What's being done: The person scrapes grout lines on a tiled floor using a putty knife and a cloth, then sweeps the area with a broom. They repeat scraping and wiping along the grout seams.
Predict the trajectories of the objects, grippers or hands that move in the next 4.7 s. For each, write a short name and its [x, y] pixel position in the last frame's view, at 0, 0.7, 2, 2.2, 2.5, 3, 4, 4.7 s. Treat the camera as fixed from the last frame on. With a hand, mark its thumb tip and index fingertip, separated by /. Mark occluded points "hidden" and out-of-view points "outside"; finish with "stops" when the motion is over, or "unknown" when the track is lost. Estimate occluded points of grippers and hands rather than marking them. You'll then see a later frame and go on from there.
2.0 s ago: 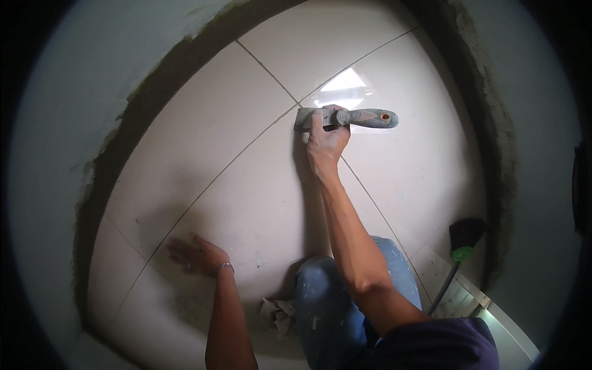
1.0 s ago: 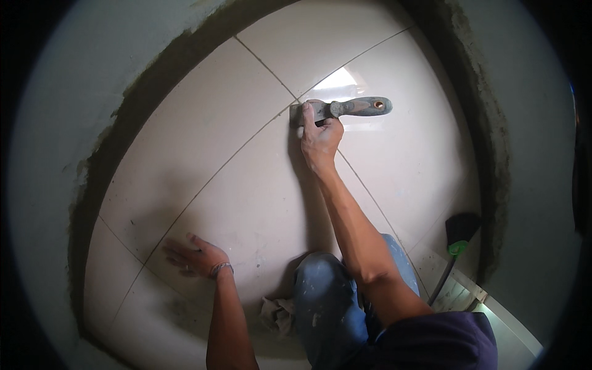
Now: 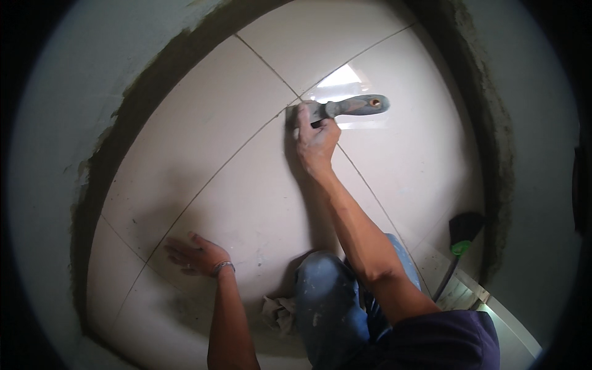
putty knife with gray and orange handle: [336, 109] [331, 121] [355, 172] [328, 128] [205, 165] [349, 121] [276, 28] [274, 28]
left hand: [191, 232]/[167, 241] [195, 230]/[170, 240] [366, 181]/[350, 174] [329, 136]/[315, 110] [228, 163]/[211, 165] [269, 138]/[266, 135] [238, 166]/[223, 152] unknown
right hand: [302, 108]/[301, 115] [298, 117]/[296, 121] [430, 218]/[428, 215] [447, 253]/[456, 247] [424, 244]/[425, 245] [326, 129]/[325, 137] [249, 40]/[258, 53] [248, 40]/[257, 53]

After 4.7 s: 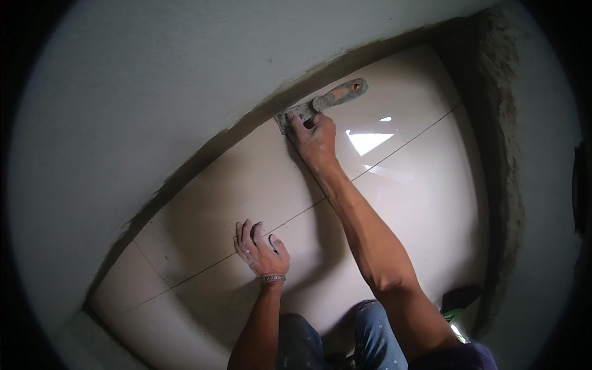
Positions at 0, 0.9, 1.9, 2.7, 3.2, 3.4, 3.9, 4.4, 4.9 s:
putty knife with gray and orange handle: [320, 105] [315, 99] [330, 117] [338, 133] [362, 162] [415, 170] [405, 168] [406, 159] [296, 311]
right hand: [292, 115]/[300, 129] [289, 113]/[301, 128] [304, 131]/[317, 147] [312, 144]/[321, 158] [340, 170]/[343, 178] [400, 168]/[391, 168] [393, 171]/[384, 169] [391, 167]/[384, 167] [300, 338]/[297, 330]

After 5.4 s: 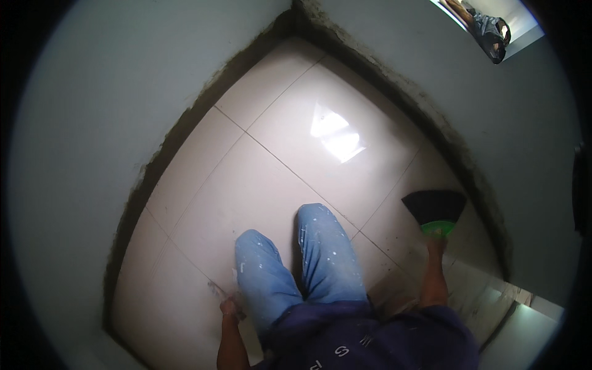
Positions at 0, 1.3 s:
putty knife with gray and orange handle: [225, 299] [186, 305]
green broom with black bristles: [437, 228] [356, 193]
left hand: [230, 293]/[233, 297] [191, 308]/[190, 312]
right hand: [432, 233]/[436, 232] [397, 220]/[399, 210]

